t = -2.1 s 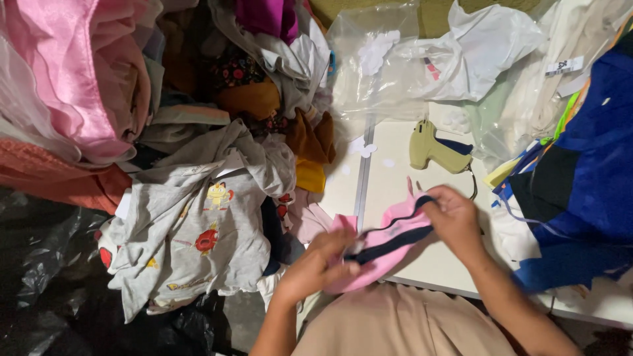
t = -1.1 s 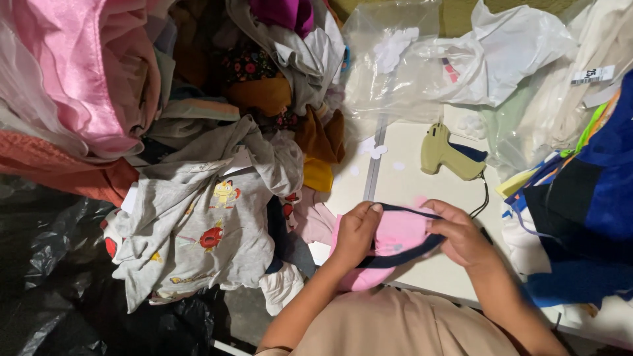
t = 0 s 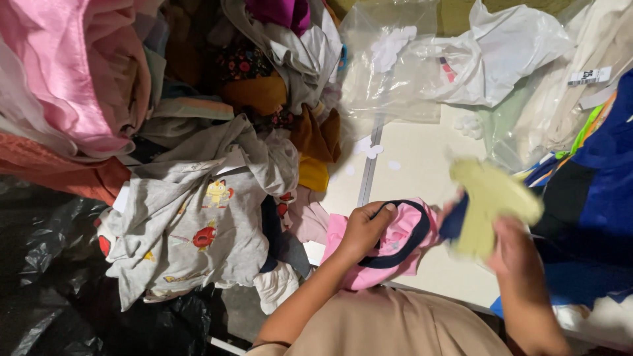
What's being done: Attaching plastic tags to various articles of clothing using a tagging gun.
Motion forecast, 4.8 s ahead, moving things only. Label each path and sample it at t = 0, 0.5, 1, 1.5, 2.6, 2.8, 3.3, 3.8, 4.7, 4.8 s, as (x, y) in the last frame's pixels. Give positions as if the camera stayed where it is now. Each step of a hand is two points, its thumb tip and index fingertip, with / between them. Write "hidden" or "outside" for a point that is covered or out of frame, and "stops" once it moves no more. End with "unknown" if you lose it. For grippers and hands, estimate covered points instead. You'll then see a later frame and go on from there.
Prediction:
pink garment with navy trim: (386, 245) (382, 255) (380, 259) (375, 253) (378, 248) (384, 257) (384, 246) stops
olive-green tagging gun: (487, 201) (457, 245) (449, 245) (444, 242) (449, 241) (457, 241) (449, 254) (446, 252) (447, 244) (446, 244)
small white paper tag: (394, 165) (394, 165) (394, 165) (394, 165) (394, 165) (394, 165) hidden hidden (423, 191) (423, 194)
left hand: (390, 207)/(397, 214) (395, 210)/(401, 209) (398, 216)/(397, 207) (398, 225)/(396, 210) (406, 231)/(414, 213) (413, 240)/(408, 236) (389, 177)/(389, 165) (382, 175)/(383, 166) (420, 194)/(417, 191) (419, 196)/(418, 190)
right hand: (496, 226)/(469, 192) (452, 262)/(426, 239) (438, 255)/(418, 235) (445, 240)/(418, 238) (429, 253)/(436, 217) (434, 242)/(446, 222) (418, 238)/(439, 230) (420, 238)/(434, 231) stops

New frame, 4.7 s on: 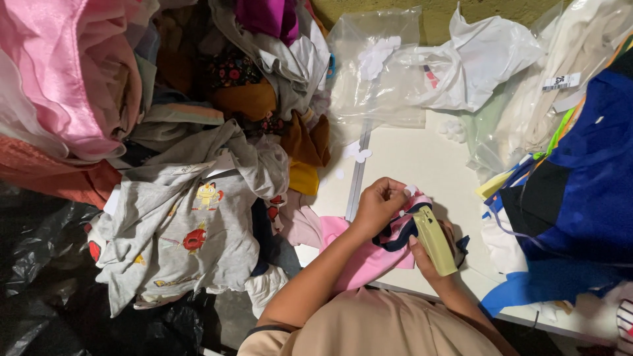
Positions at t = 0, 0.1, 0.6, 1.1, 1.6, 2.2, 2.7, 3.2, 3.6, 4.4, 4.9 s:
small white paper tag: (410, 189) (411, 192) (410, 191) (406, 192) (406, 194) hidden hidden hidden (396, 206) (398, 209) hidden
left hand: (410, 194)/(408, 191) (409, 196)/(408, 191) (408, 200)/(410, 186) (406, 197)/(403, 188) (405, 199)/(404, 194) (402, 198)/(402, 199) (406, 199)/(404, 200) (401, 201)/(407, 198) (400, 194)/(403, 193) (399, 203)/(407, 199) (380, 190)/(381, 180)
right hand: (409, 235)/(420, 231) (408, 236)/(421, 230) (408, 237)/(421, 229) (408, 236)/(419, 230) (407, 235)/(418, 229) (408, 235)/(417, 232) (411, 238)/(416, 232) (413, 238)/(418, 220) (413, 234)/(418, 209) (410, 234)/(412, 226) (423, 244)/(418, 227)

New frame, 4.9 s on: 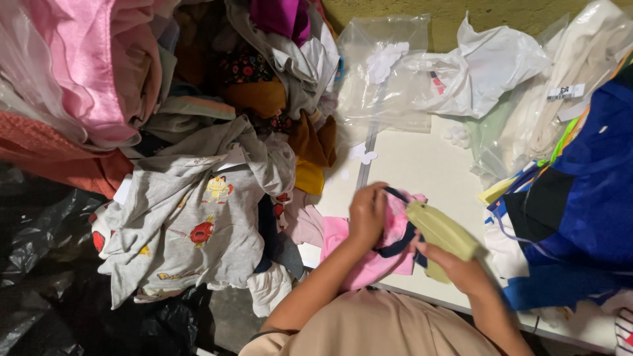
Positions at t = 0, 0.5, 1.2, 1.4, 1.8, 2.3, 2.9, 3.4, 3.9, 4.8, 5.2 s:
pink garment with navy trim: (382, 245) (377, 243) (384, 224) (431, 182) outside (236, 62) stops
olive-green tagging gun: (441, 233) (440, 180) (454, 191) stops
dark blue and black garment: (580, 178) (580, 178) (580, 178) (580, 178) (580, 178) (580, 178) (580, 178) outside outside (412, 259) (414, 244)
left hand: (383, 194)/(384, 184) (385, 198)/(388, 192) (395, 212)/(408, 199) (360, 202)/(366, 190) (357, 216)/(363, 210) (342, 215)/(349, 210) (409, 213)/(417, 208) (398, 234)/(402, 229) (422, 241)/(422, 206) (365, 213)/(362, 197) (397, 244)/(375, 199)
right hand: (424, 249)/(419, 232) (439, 202)/(454, 171) (400, 240)/(402, 244) (458, 187)/(456, 173) (297, 68)/(294, 60) (302, 118)/(298, 107) (614, 193)/outside outside (540, 244)/(543, 242) (449, 257)/(439, 239) (442, 264)/(429, 228)

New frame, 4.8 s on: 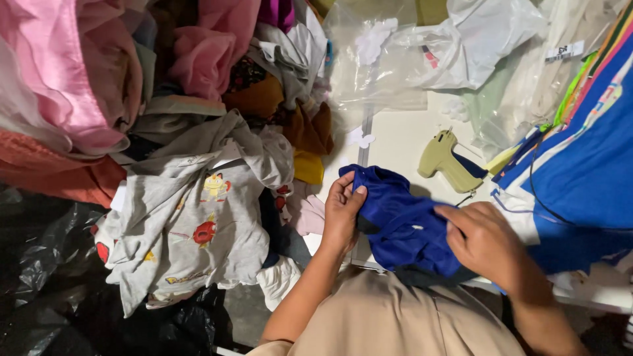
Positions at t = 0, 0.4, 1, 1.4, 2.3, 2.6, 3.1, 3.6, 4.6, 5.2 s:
olive-green tagging gun: (447, 162) (447, 162) (447, 162) (447, 162) (447, 162) (444, 162) (475, 171) (473, 242) (452, 236) (437, 240)
dark blue and black garment: (405, 225) (407, 212) (406, 219) (396, 237) (394, 229) (395, 229) (397, 229) (397, 228) (381, 220) (375, 217)
left hand: (362, 190)/(358, 174) (397, 219)/(371, 175) (386, 238)/(384, 216) (401, 235)/(402, 217) (381, 205)/(388, 203) (389, 209)/(394, 210) (398, 204)/(404, 210) (411, 199)/(412, 200) (406, 214)/(413, 191) (402, 217)/(406, 195)
right hand: (450, 227)/(439, 210) (445, 236)/(429, 200) (460, 226)/(440, 201) (438, 226)/(426, 200) (424, 205)/(418, 197) (444, 178)/(452, 162) (469, 188)/(463, 167) (472, 263)/(444, 220) (437, 254)/(428, 218) (416, 254)/(421, 221)

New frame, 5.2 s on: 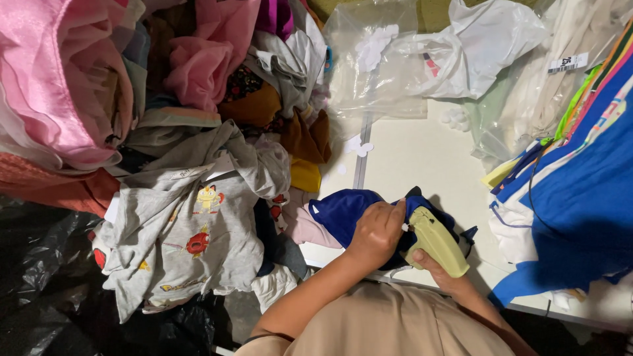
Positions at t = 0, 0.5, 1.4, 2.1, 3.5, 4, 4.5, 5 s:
olive-green tagging gun: (435, 242) (441, 238) (412, 240) (420, 235) (427, 235) (431, 233) (433, 229) (433, 221)
dark blue and black garment: (371, 222) (370, 222) (390, 211) stops
small white paper tag: (341, 169) (341, 169) (341, 169) (368, 170) (400, 187) (400, 190) (394, 194) (388, 198)
left hand: (399, 219)/(404, 198) (408, 219)/(410, 201) (326, 185)/(328, 175) (361, 172)/(364, 172) (397, 191)/(396, 188) (395, 187)/(396, 186) (397, 195)/(400, 184) (402, 201)/(398, 185)
right hand: (414, 256)/(419, 222) (420, 253)/(418, 218) (407, 229)/(420, 215) (404, 228)/(422, 216) (401, 233)/(416, 215) (402, 234)/(420, 202) (405, 233)/(411, 217) (405, 229)/(429, 209)

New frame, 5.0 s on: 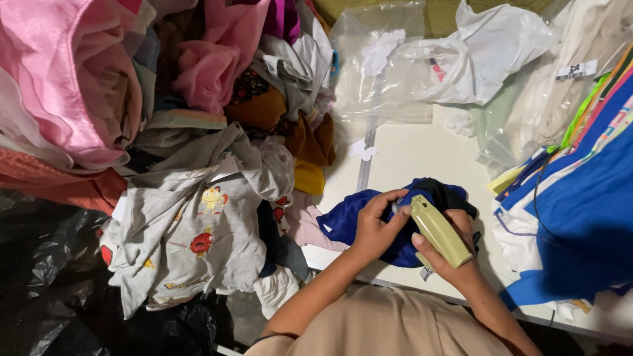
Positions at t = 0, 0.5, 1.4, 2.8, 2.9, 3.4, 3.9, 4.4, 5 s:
olive-green tagging gun: (440, 231) (443, 234) (490, 206) (475, 153) stops
dark blue and black garment: (398, 222) (397, 220) (398, 219) (494, 114) outside outside stops
small white paper tag: (396, 208) (399, 208) (373, 184) hidden hidden hidden hidden hidden hidden
left hand: (409, 209)/(405, 194) (402, 207)/(407, 203) (378, 192)/(374, 176) (365, 207)/(366, 197) (353, 205)/(359, 197) (368, 208)/(372, 208) (336, 212)/(344, 205) (362, 208)/(369, 201) (391, 227)/(400, 226)
right hand: (411, 238)/(436, 217) (418, 238)/(413, 233) (463, 225)/(465, 194) outside outside (284, 58)/(281, 34) (319, 83)/(312, 71) (629, 166)/outside (612, 149)/(632, 154)

